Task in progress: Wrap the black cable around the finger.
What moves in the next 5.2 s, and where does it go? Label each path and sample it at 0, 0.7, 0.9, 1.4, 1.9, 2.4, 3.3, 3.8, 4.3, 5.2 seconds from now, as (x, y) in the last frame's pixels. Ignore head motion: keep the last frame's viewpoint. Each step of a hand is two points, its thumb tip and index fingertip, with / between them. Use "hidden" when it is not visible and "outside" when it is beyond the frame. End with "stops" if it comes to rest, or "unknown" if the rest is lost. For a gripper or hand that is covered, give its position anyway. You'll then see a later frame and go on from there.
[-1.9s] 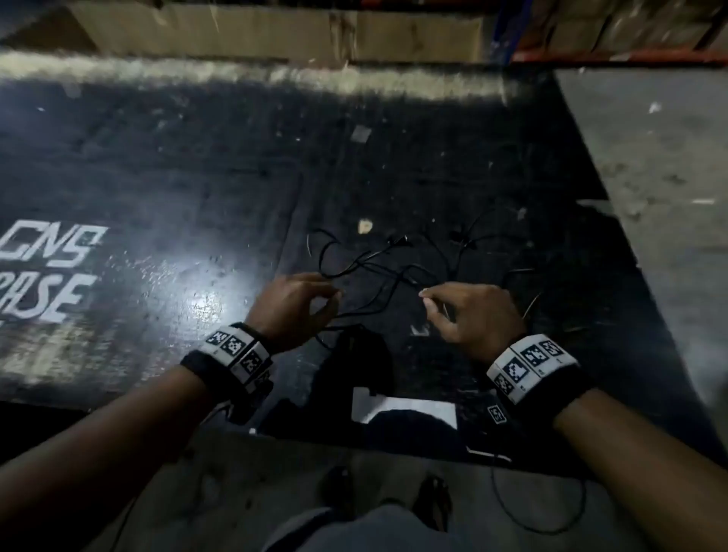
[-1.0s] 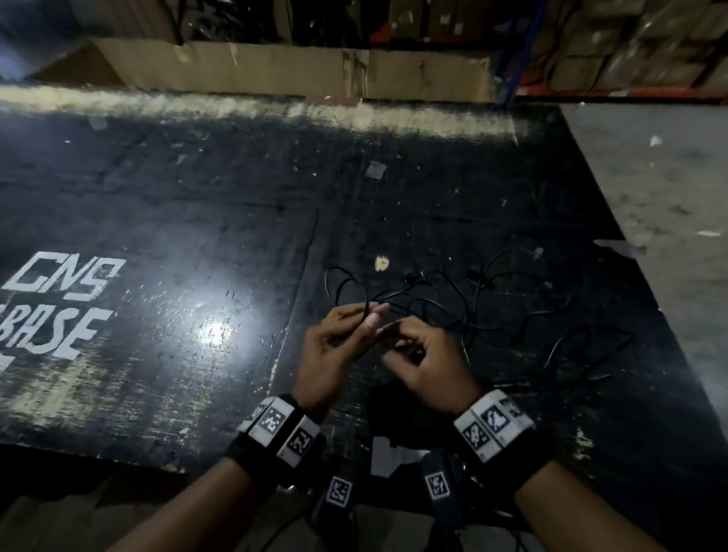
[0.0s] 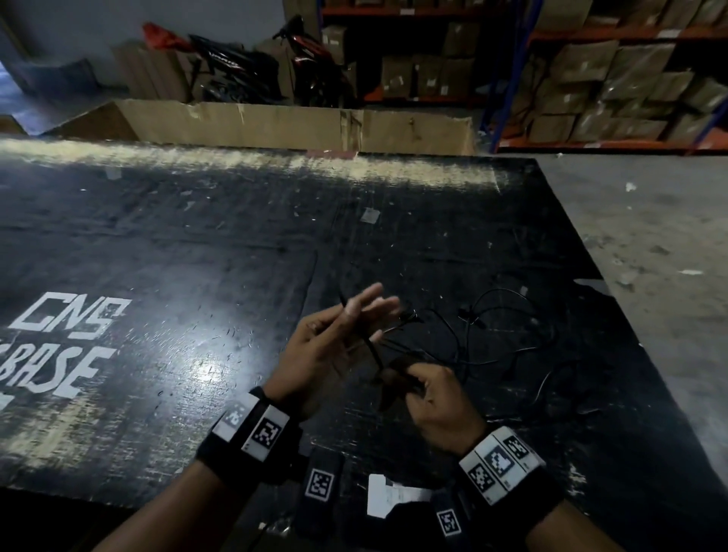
black cable: (438, 341) (397, 345) (397, 374) (386, 346) (382, 286) (401, 335) (377, 265) (406, 331) (381, 302) (421, 350)
left hand: (357, 305)/(379, 291) (319, 263)/(357, 242) (393, 333)/(434, 325) (389, 306)/(413, 299) (321, 185)/(349, 163) (416, 298)/(448, 300) (338, 184)/(377, 163) (409, 319)/(425, 340) (378, 257)/(403, 249) (437, 339)/(426, 383)
right hand: (397, 384)/(376, 394) (427, 339)/(421, 356) (428, 306)/(427, 318) (408, 309)/(404, 297) (421, 341)/(404, 344) (438, 276)/(440, 283) (418, 338)/(403, 335) (417, 286)/(426, 287) (421, 303)/(405, 293) (415, 298)/(431, 309)

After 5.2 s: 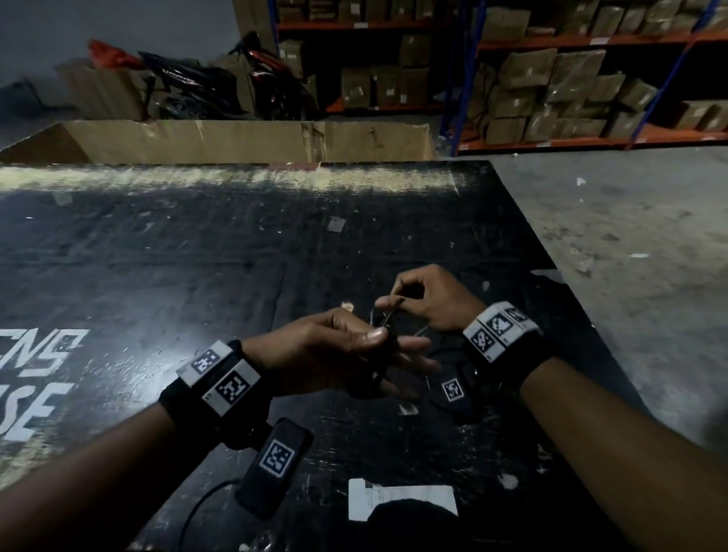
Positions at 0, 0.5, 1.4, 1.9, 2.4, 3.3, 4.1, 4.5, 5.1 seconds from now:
black cable: (383, 351) (352, 342) (340, 302) (333, 260) (374, 351) (335, 247) (366, 374) (336, 333) (319, 274)
left hand: (392, 338)/(385, 381) (363, 315)/(385, 322) (334, 271)/(366, 264) (315, 216)/(356, 203) (381, 330)/(407, 336) (314, 208)/(350, 193) (379, 353)/(383, 388) (334, 299)/(360, 290) (293, 235)/(332, 217)
right hand: (377, 302)/(393, 310) (382, 288)/(384, 293) (387, 330)/(371, 333) (374, 371)/(359, 385) (390, 292)/(393, 289) (389, 343)/(387, 369) (379, 315)/(400, 315) (374, 320)/(367, 328) (386, 353)/(376, 366)

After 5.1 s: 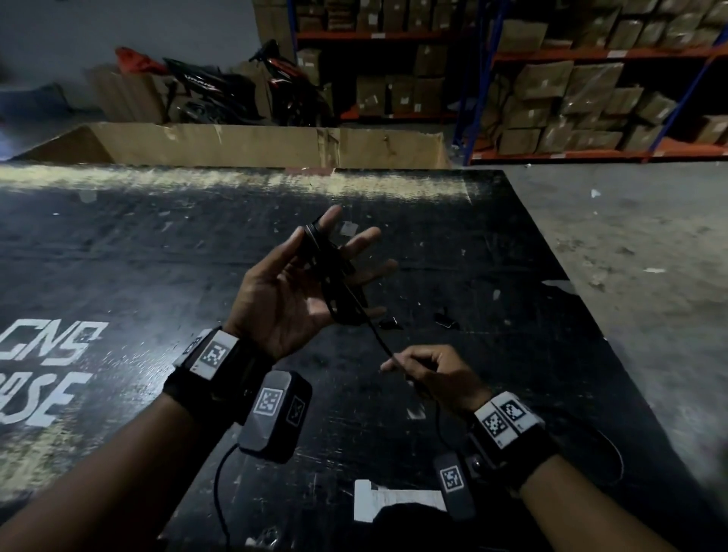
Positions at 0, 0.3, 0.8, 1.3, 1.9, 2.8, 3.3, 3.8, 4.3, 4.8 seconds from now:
black cable: (334, 275) (371, 355) (367, 351) (339, 271) (380, 365) (344, 270) (383, 369) (367, 345) (378, 339) (382, 331)
left hand: (312, 237)/(350, 221) (370, 319)/(411, 316) (372, 322)/(395, 327) (317, 236)/(345, 221) (387, 336)/(415, 334) (321, 235)/(355, 216) (390, 357)/(409, 375) (374, 318)/(387, 350) (371, 309)/(395, 310) (369, 308)/(376, 319)
right hand: (396, 355)/(386, 368) (398, 322)/(411, 331) (395, 300)/(391, 307) (389, 359)/(373, 356) (398, 299)/(408, 311) (393, 357)/(383, 368) (392, 328)/(399, 330) (398, 329)/(384, 320) (388, 335)/(401, 349) (375, 339)/(380, 335)

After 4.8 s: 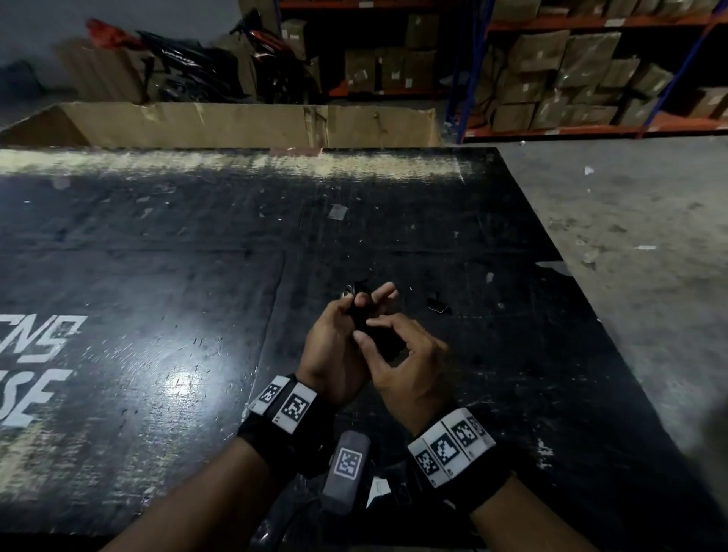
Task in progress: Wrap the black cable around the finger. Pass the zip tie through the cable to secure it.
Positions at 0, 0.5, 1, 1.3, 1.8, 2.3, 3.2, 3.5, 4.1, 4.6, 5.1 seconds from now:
black cable: (370, 322) (378, 315) (401, 347) (403, 370) (397, 364) (380, 346) (373, 312) (386, 308) (398, 318) (413, 318) (392, 319)
small black tie strap: (438, 305) (438, 305) (438, 305) (438, 305) (438, 305) (438, 305) (417, 321) (402, 342) (396, 288) (405, 290) (382, 291)
left hand: (356, 298)/(363, 309) (362, 299)/(383, 293) (379, 314)/(391, 298) (391, 335)/(409, 329) (385, 332)/(397, 326) (365, 318)/(378, 314) (361, 295)/(367, 277) (376, 290)/(382, 272) (387, 304)/(376, 265) (388, 299)/(402, 292) (377, 300)/(393, 293)
right hand: (363, 331)/(369, 326) (380, 315)/(386, 314) (405, 333)/(412, 329) (411, 351)/(417, 350) (406, 344)/(412, 343) (450, 292)/(445, 280) (428, 325)/(432, 324) (402, 338)/(401, 339) (401, 320)/(398, 313) (408, 318)/(424, 314) (399, 321)/(407, 317)

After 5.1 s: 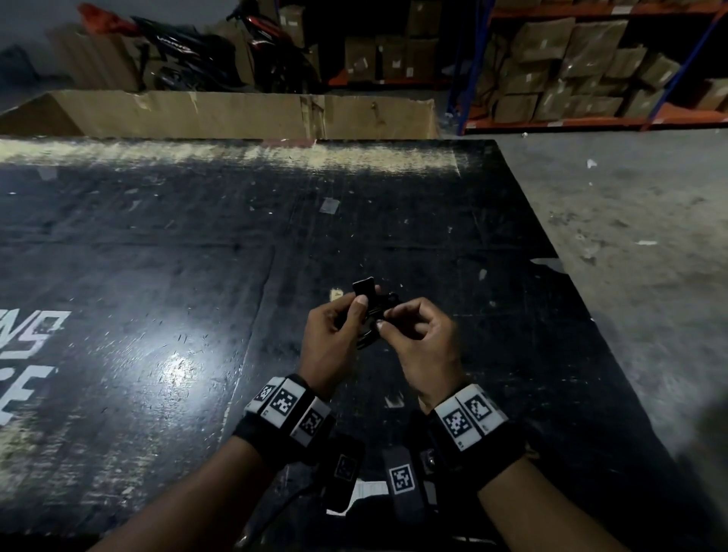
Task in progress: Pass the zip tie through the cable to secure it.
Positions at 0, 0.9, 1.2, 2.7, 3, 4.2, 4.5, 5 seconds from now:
black cable: (375, 320) (386, 334) (385, 343) (379, 345) (375, 350) (313, 331) (304, 317) (332, 313)
small black tie strap: (365, 290) (385, 308) (396, 317) (353, 368) (352, 382) (333, 323) (304, 338) hidden
small black tie strap: hidden hidden hidden hidden hidden (364, 293) (343, 280) (328, 319)
left hand: (360, 300)/(377, 293) (378, 313)/(392, 318) (392, 335)/(398, 330) (376, 311)/(380, 290) (360, 319)/(371, 309) (289, 312)/(298, 303) (277, 301)/(286, 293) (304, 294)/(314, 284)
right hand: (382, 322)/(390, 318) (393, 313)/(395, 308) (397, 318)/(403, 309) (385, 321)/(380, 321) (381, 328)/(388, 311) (360, 299)/(364, 297) (360, 298)/(359, 294) (344, 329)/(332, 318)

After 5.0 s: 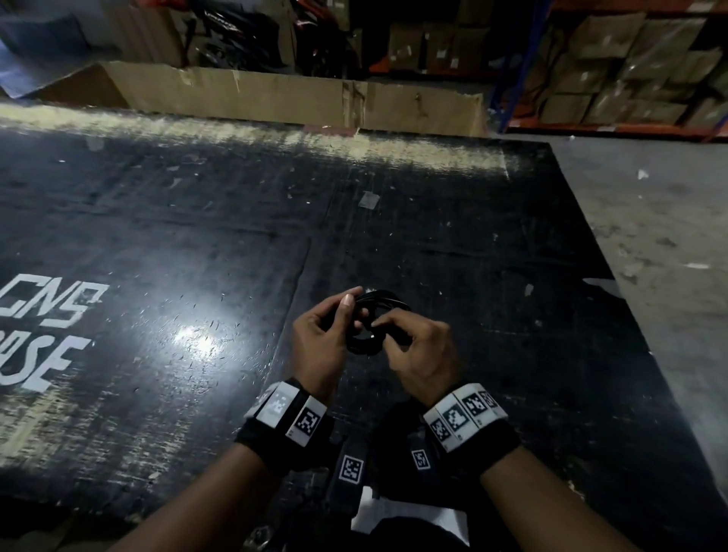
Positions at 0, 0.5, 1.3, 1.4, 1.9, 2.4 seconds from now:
black cable: (375, 321) (391, 323) (388, 333) (389, 333) (400, 329) (416, 329)
small black tie strap: hidden hidden hidden hidden (357, 342) (378, 331)
small black tie strap: (375, 330) (375, 283) (395, 305) (396, 303) (431, 298) (454, 327)
left hand: (348, 298)/(360, 289) (358, 299)/(349, 276) (368, 315)/(383, 309) (371, 314)/(386, 309) (395, 348)/(390, 318) (376, 337)/(381, 321)
right hand: (387, 339)/(375, 327) (393, 334)/(387, 321) (400, 317)/(403, 310) (402, 312)/(407, 306) (423, 307)/(439, 290) (453, 324)/(457, 320)

